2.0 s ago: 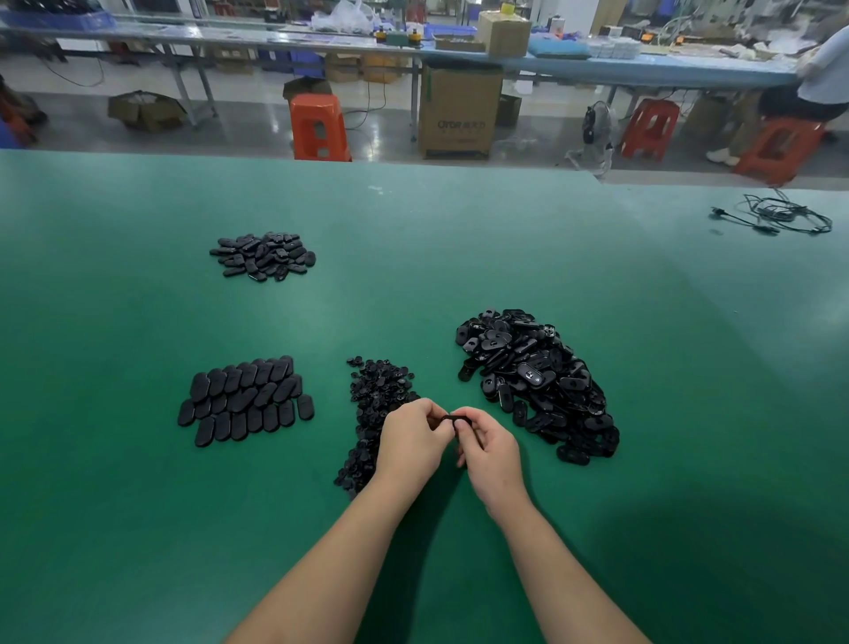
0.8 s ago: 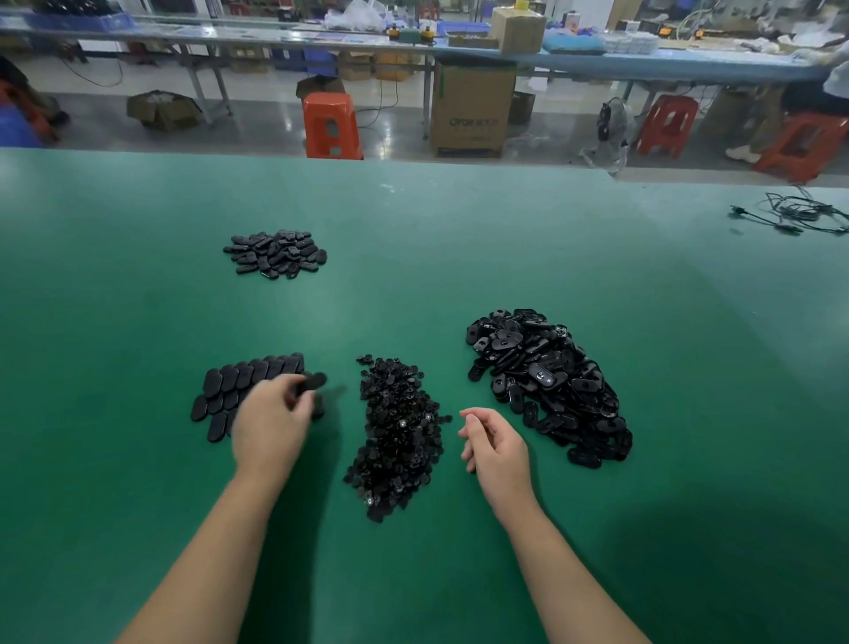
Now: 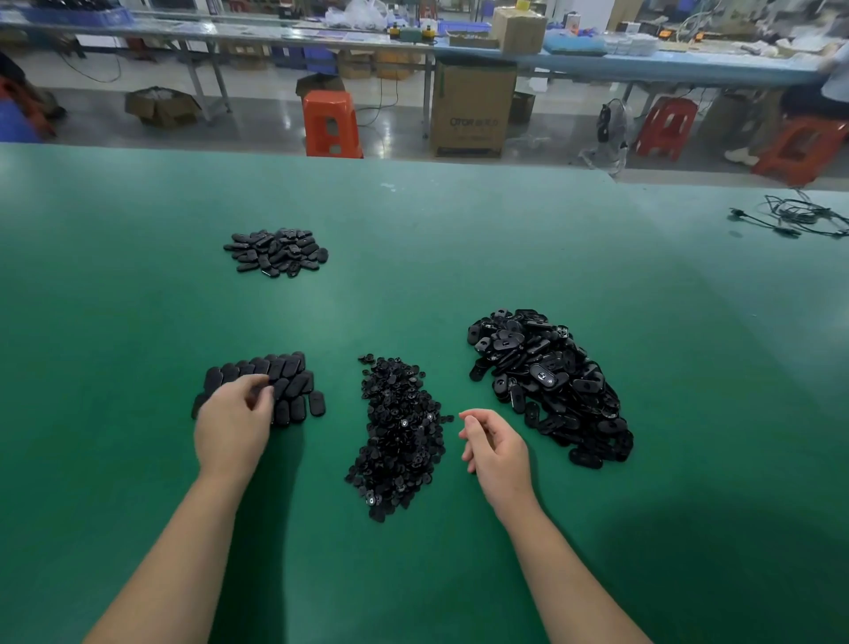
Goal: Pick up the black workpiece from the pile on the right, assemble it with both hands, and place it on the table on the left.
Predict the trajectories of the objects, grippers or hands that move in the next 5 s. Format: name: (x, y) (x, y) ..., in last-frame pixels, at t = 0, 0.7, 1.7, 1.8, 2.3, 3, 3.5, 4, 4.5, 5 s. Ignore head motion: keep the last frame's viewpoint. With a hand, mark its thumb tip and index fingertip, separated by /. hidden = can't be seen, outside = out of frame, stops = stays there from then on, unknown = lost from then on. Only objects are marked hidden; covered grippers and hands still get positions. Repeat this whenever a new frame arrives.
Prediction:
black oval plastic workpiece: hidden hidden hidden hidden (483, 429) (474, 436) (465, 416) (467, 416) (467, 422) (462, 416)
left hand: (265, 388)/(266, 380) (372, 404)/(370, 408) (368, 406)/(365, 414) (368, 407)/(367, 415) (366, 406)/(364, 414) (359, 399)/(356, 409) (356, 401)/(360, 406) (355, 403)/(360, 404) (357, 402)/(362, 392) (359, 399)/(364, 395)
right hand: (470, 420)/(457, 422) (471, 421)/(458, 423) (513, 426)/(510, 421) (499, 430)/(496, 425) (474, 433)/(486, 416) (476, 438)/(471, 427) (474, 413)/(457, 409) (462, 426)/(465, 407) (474, 421)/(472, 419) (470, 420)/(466, 418)

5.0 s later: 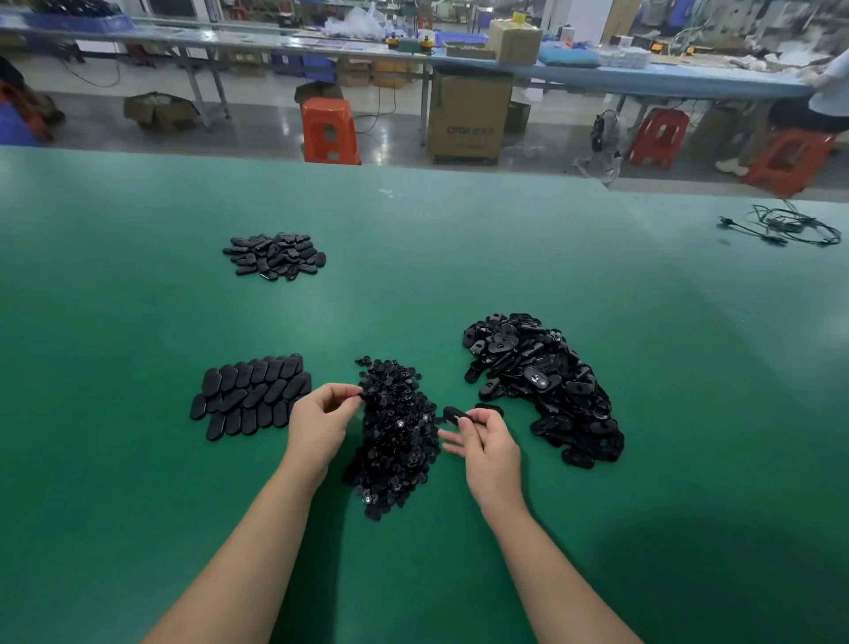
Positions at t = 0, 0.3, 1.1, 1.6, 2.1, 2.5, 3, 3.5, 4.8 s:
black oval plastic workpiece: (456, 417) (457, 417) (460, 419) (464, 419) (461, 419) (460, 422) (465, 420) (456, 423) (214, 404)
left hand: (355, 400)/(361, 396) (422, 409)/(431, 410) (445, 416)/(450, 419) (453, 416)/(450, 418) (451, 421)/(450, 425) (451, 425)/(447, 430) (451, 419)/(453, 424) (447, 424)/(452, 412) (204, 411)/(201, 410)

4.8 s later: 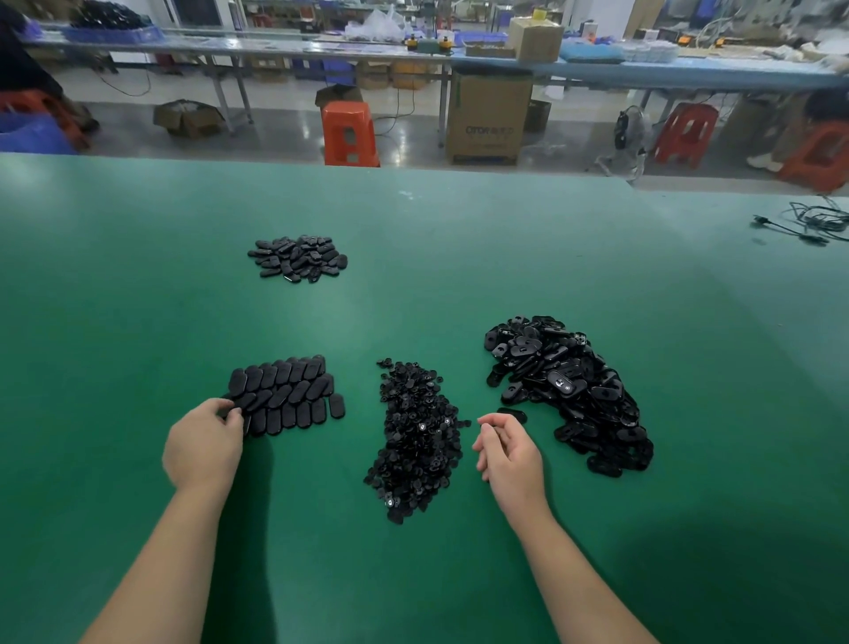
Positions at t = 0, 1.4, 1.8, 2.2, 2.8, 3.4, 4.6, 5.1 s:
black oval plastic workpiece: (512, 416) (512, 416) (509, 416) (504, 416) (496, 416) (489, 428) stops
left hand: (230, 411)/(228, 409) (390, 416)/(388, 423) (369, 415)/(377, 408) (380, 417)/(382, 413) (383, 414)/(384, 420) (391, 417)/(383, 427) (365, 412)/(375, 404) (368, 409)/(371, 408)
right hand: (485, 429)/(475, 428) (486, 433)/(475, 429) (505, 426)/(505, 406) (508, 419)/(506, 423) (509, 423)/(495, 408) (500, 430)/(493, 422) (498, 431)/(493, 430) (495, 433)/(491, 434)

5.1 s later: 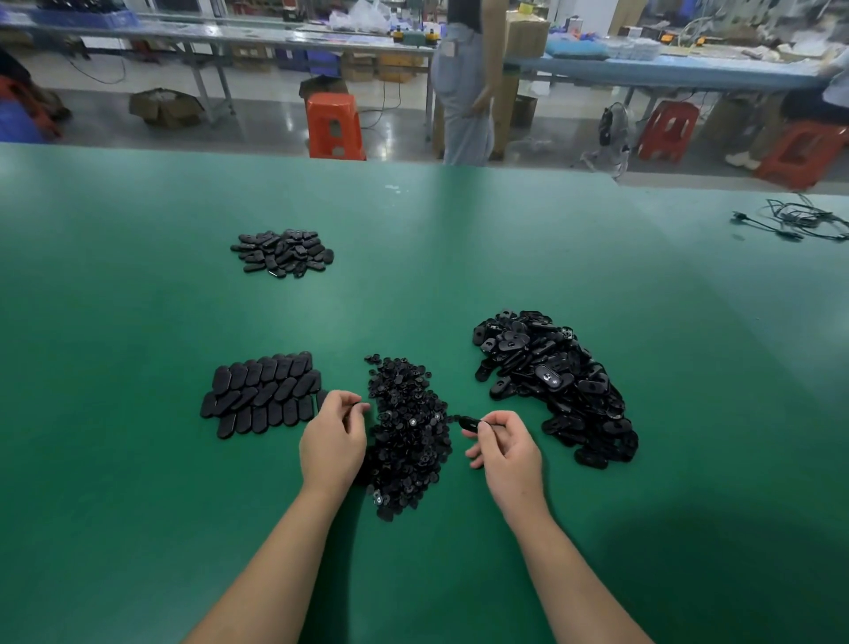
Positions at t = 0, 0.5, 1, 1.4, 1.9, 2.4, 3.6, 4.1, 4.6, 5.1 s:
black oval plastic workpiece: (472, 425) (470, 425) (474, 418) (479, 421) (475, 419) (479, 422) (480, 424) (320, 367) (303, 360) (291, 369)
left hand: (356, 406)/(359, 404) (381, 403)/(386, 400) (447, 411)/(450, 414) (462, 417)/(469, 417) (470, 418)/(465, 406) (472, 422)/(471, 422) (471, 424)/(475, 403) (321, 372)/(312, 371) (310, 368)/(311, 362) (358, 419)/(363, 418)
right hand: (483, 427)/(480, 428) (481, 426)/(477, 428) (482, 427)/(472, 414) (479, 431)/(468, 417) (485, 432)/(472, 419) (481, 426)/(472, 423) (484, 424)/(476, 422) (481, 422)/(472, 416) (485, 442)/(470, 423) (492, 437)/(502, 414)

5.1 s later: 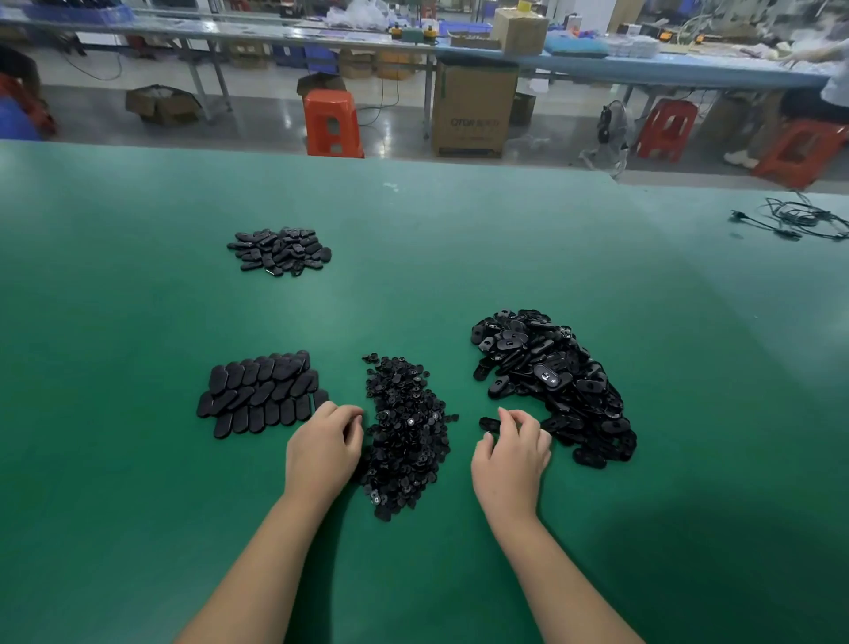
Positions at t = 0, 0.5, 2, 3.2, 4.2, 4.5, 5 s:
left hand: (355, 419)/(361, 417) (366, 424)/(368, 421) (350, 422)/(358, 411) (347, 415)/(355, 407) (463, 429)/(475, 413) (463, 418)/(475, 408) (466, 417)/(473, 405)
right hand: (490, 437)/(500, 413) (484, 427)/(485, 419) (479, 431)/(479, 422) (482, 424)/(482, 419) (491, 422)/(487, 418) (484, 423)/(490, 426) (480, 423)/(474, 416)

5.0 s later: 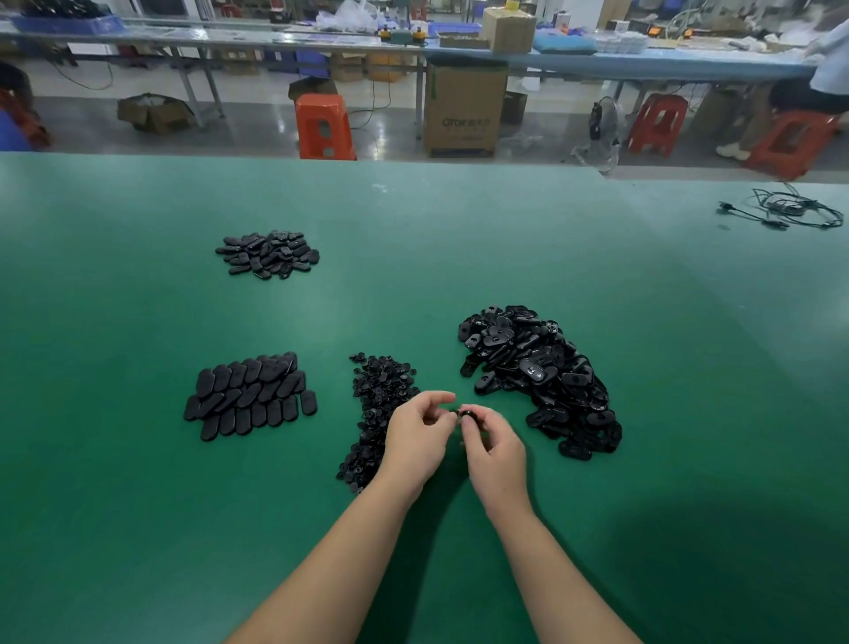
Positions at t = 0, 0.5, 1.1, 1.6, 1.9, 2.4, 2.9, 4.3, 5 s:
black oval plastic workpiece: (470, 417) (464, 412) (463, 417) (467, 414) (468, 417) (469, 415) (431, 405) hidden hidden
left hand: (450, 413)/(457, 401) (451, 417)/(457, 416) (448, 414)/(454, 416) (460, 414)/(460, 414) (458, 419)/(457, 422) (460, 417)/(458, 420) (425, 408)/(423, 396) (332, 367)/(347, 348) (362, 385)/(364, 385)

